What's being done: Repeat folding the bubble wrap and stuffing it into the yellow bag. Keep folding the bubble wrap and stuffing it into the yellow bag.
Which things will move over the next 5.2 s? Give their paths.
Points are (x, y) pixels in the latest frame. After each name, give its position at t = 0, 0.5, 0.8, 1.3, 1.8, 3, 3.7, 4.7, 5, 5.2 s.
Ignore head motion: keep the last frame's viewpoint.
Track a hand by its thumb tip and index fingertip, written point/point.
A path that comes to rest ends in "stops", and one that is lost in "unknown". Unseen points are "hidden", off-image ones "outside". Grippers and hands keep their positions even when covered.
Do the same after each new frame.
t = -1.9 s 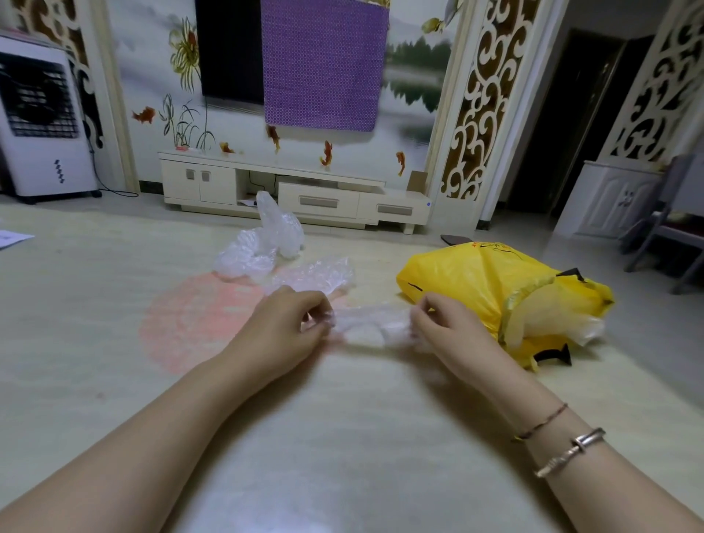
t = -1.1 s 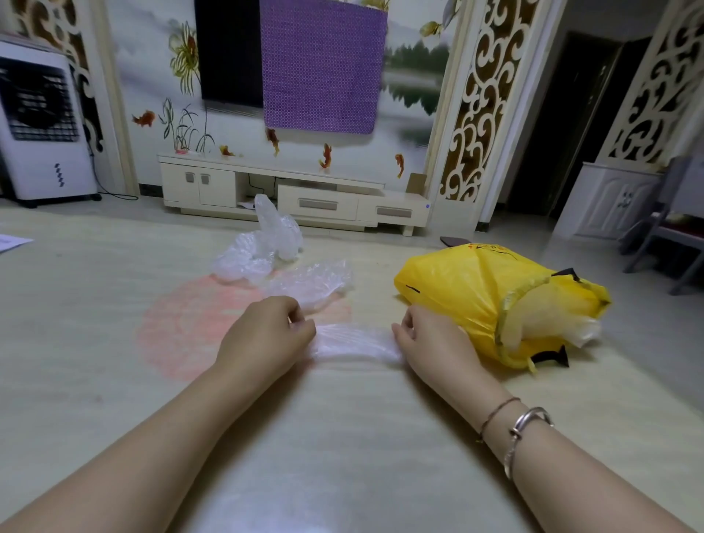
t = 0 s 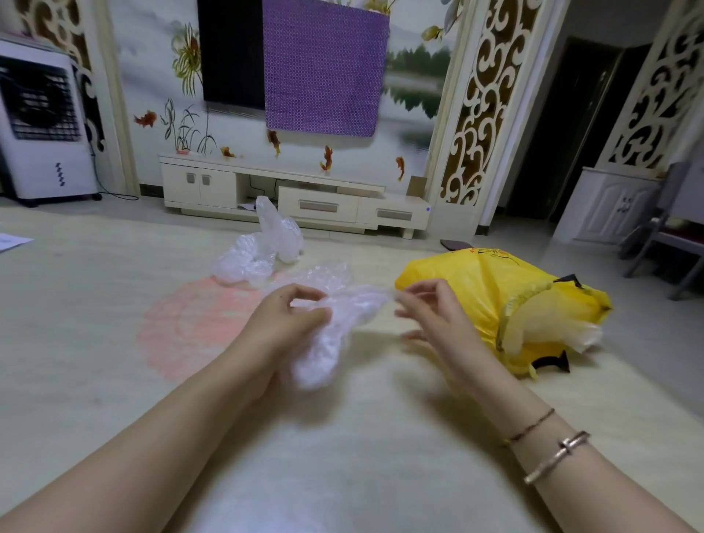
clear plastic wrap: (333, 330) (339, 346) (343, 358) (350, 335) (348, 336) (353, 346) (570, 335) hidden hidden hidden
left hand: (329, 312)/(330, 296) (320, 330)/(304, 295) (324, 331)/(338, 320) (344, 328)/(327, 323) (340, 339)/(324, 315) (341, 320)/(333, 316) (512, 336)/(468, 327) (501, 343)/(480, 339) (470, 334)/(455, 323) (376, 310)/(373, 304)
right hand: (399, 294)/(405, 292) (369, 365)/(360, 350) (369, 374)/(360, 364) (361, 344)/(381, 339) (348, 375)/(343, 342) (362, 337)/(369, 333) (590, 349)/(577, 343) (609, 382)/(566, 368) (549, 356)/(508, 343) (458, 322)/(421, 309)

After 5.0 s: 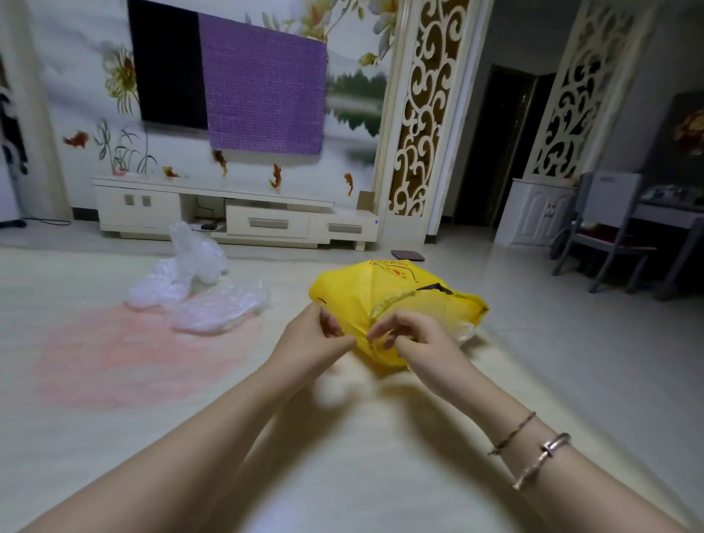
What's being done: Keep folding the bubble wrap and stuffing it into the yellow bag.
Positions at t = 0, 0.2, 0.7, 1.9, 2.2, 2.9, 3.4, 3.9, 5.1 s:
clear plastic wrap: (220, 308) (220, 308) (216, 306) (241, 330) (241, 329) (230, 336) (255, 339) (236, 383) (249, 350)
left hand: (349, 336)/(338, 328) (266, 322)/(264, 317) (186, 320)/(190, 308) (229, 318)/(203, 325) (200, 302)/(198, 307) (202, 293)/(203, 307) (201, 329)/(206, 309) (229, 300)/(238, 338) (189, 325)/(180, 311)
right hand: (400, 348)/(367, 341) (333, 326)/(299, 318) (237, 313)/(234, 316) (254, 316)/(254, 323) (285, 294)/(273, 308) (231, 325)/(233, 336) (304, 298)/(296, 296) (229, 309)/(235, 310) (290, 320)/(290, 304)

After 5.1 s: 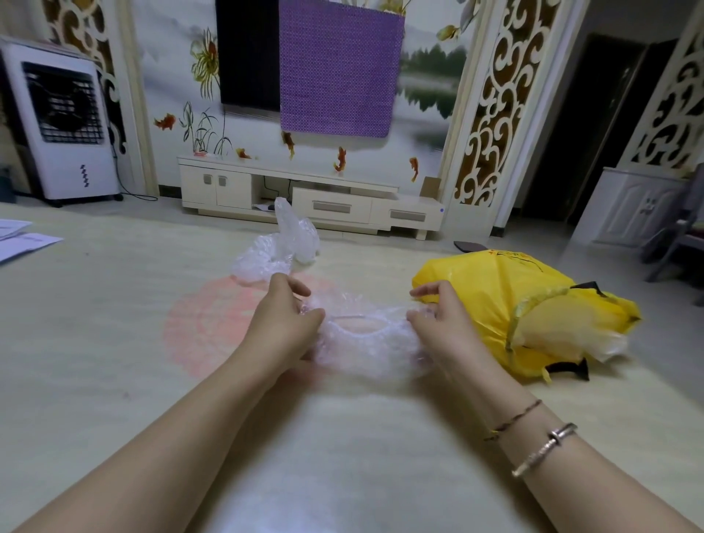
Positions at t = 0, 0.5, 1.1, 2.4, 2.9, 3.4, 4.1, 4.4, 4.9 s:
clear plastic wrap: (365, 339) (358, 347) (366, 350) (362, 336) (381, 328) (346, 355) (344, 343) (349, 345) (359, 335)
left hand: (316, 306)/(306, 291) (333, 308)/(334, 294) (357, 330)/(353, 308) (312, 315)/(307, 312) (353, 293)/(346, 278) (367, 321)/(373, 299) (319, 306)/(313, 280) (337, 311)/(340, 323) (345, 342)/(338, 326)
right hand: (413, 311)/(411, 294) (390, 323)/(371, 306) (384, 373)/(382, 320) (399, 323)/(416, 320) (409, 317)/(421, 317) (416, 291)/(399, 292) (378, 363)/(365, 354) (374, 363)/(365, 357) (367, 345)/(392, 324)

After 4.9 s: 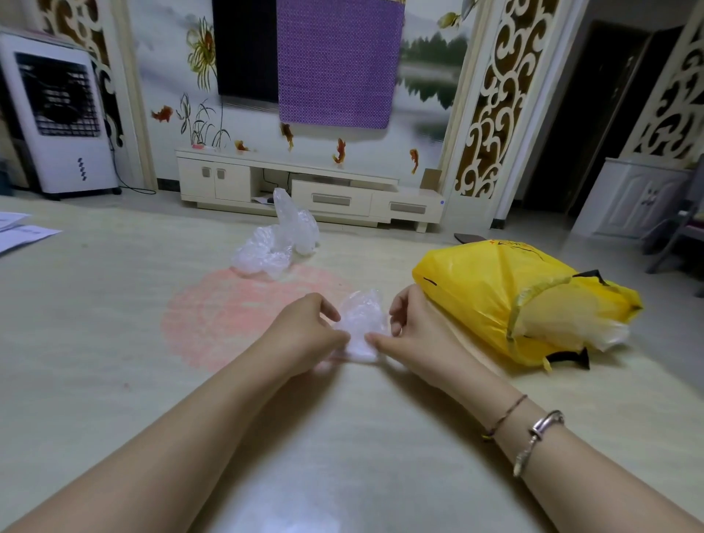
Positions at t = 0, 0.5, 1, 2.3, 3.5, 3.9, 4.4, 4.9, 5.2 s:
clear plastic wrap: (360, 325) (364, 328) (366, 328) (453, 300) hidden hidden hidden hidden hidden
clear plastic wrap: (262, 252) (262, 252) (262, 252) (262, 252) (262, 252) (262, 252) (253, 244) (334, 271) (350, 288)
left hand: (345, 333)/(338, 316) (344, 325)/(335, 303) (367, 353)/(360, 323) (413, 259)/(410, 277) (472, 327)/(469, 323) (340, 297)/(345, 293) (245, 273)/(249, 266) (319, 276)/(298, 253) (335, 291)/(337, 291)
right hand: (368, 335)/(392, 315) (354, 366)/(356, 335) (381, 345)/(373, 336) (480, 304)/(464, 305) (587, 355)/(526, 329) (461, 292)/(424, 280) (271, 272)/(272, 288) (378, 295)/(349, 279) (375, 300)/(370, 282)

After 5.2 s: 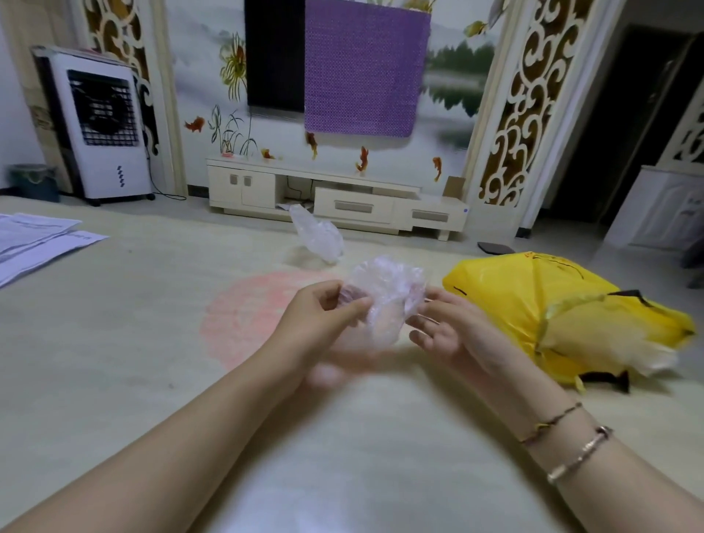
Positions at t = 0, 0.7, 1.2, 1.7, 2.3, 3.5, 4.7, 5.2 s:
clear plastic wrap: (382, 299) (405, 319) (398, 356) (384, 322) (381, 345) (378, 337) (375, 359) (364, 334)
left hand: (367, 302)/(369, 302) (365, 319)/(363, 311) (376, 295)/(369, 315) (310, 282)/(324, 293) (354, 314)/(373, 303) (363, 348)/(355, 338) (400, 326)/(398, 316) (345, 310)/(337, 288)
right hand: (407, 313)/(403, 294) (434, 285)/(444, 290) (404, 297)/(400, 291) (428, 300)/(432, 305) (413, 317)/(400, 305) (413, 332)/(415, 341) (422, 311)/(435, 310) (389, 361)/(382, 305)

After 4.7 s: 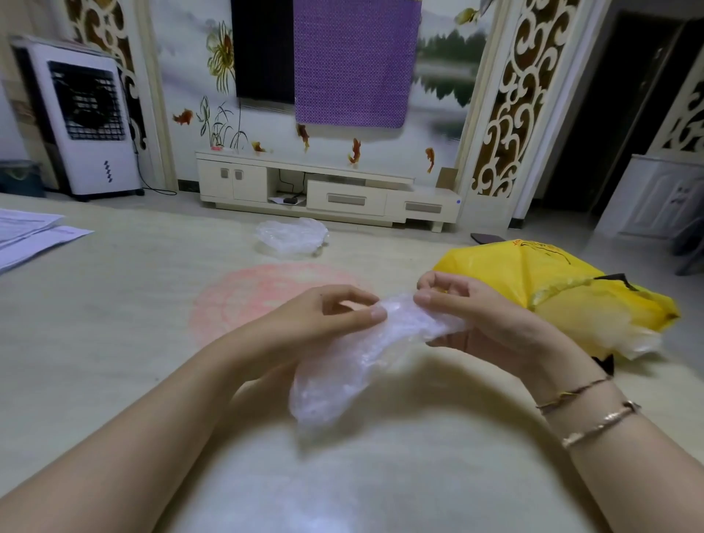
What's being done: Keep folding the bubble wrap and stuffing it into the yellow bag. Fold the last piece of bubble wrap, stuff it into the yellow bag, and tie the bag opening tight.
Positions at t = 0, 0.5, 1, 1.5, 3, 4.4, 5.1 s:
clear plastic wrap: (361, 346) (352, 322) (350, 333) (353, 317) (361, 322) (580, 325) hidden
left hand: (386, 312)/(385, 303) (332, 299)/(325, 278) (333, 319)/(341, 318) (341, 326)/(327, 301) (350, 315)/(341, 312) (541, 334)/(510, 333) (530, 333)/(506, 339)
right hand: (408, 297)/(421, 296) (377, 349)/(369, 293) (368, 349)/(366, 349) (376, 323)/(382, 321) (371, 312)/(374, 315) (598, 343)/(588, 336) (577, 364)/(523, 317)

